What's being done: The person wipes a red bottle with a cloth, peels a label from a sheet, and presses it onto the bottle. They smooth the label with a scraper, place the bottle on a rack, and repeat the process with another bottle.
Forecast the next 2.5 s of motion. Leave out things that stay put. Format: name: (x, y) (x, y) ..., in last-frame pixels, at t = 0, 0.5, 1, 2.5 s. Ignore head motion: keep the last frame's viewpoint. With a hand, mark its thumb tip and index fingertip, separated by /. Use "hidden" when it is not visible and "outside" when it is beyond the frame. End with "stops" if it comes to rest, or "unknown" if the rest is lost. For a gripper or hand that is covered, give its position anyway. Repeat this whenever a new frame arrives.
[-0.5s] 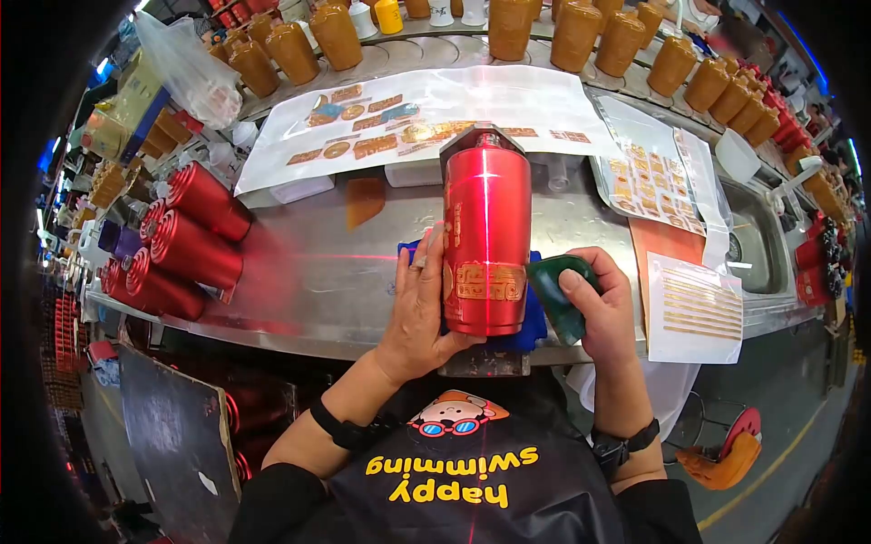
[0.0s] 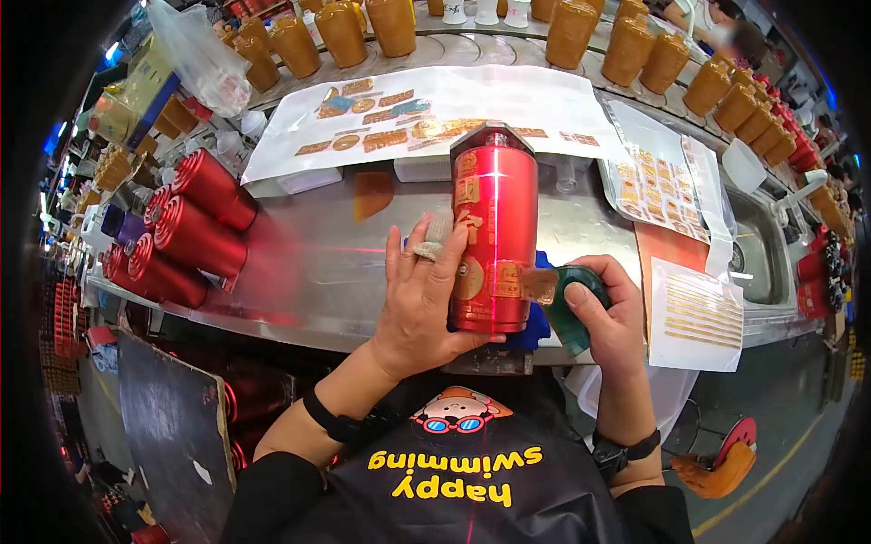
green scraper: (574, 305) (579, 292) (567, 296) (589, 276)
gold patterned label strip: (525, 283) (516, 281) (518, 279) (551, 292)
left hand: (500, 337)/(465, 228) (496, 332)/(477, 217) (484, 328)/(444, 230) (480, 328)/(444, 224)
right hand: (570, 286)/(569, 270) (581, 281)/(569, 250) (531, 296)/(544, 280) (574, 294)/(578, 302)

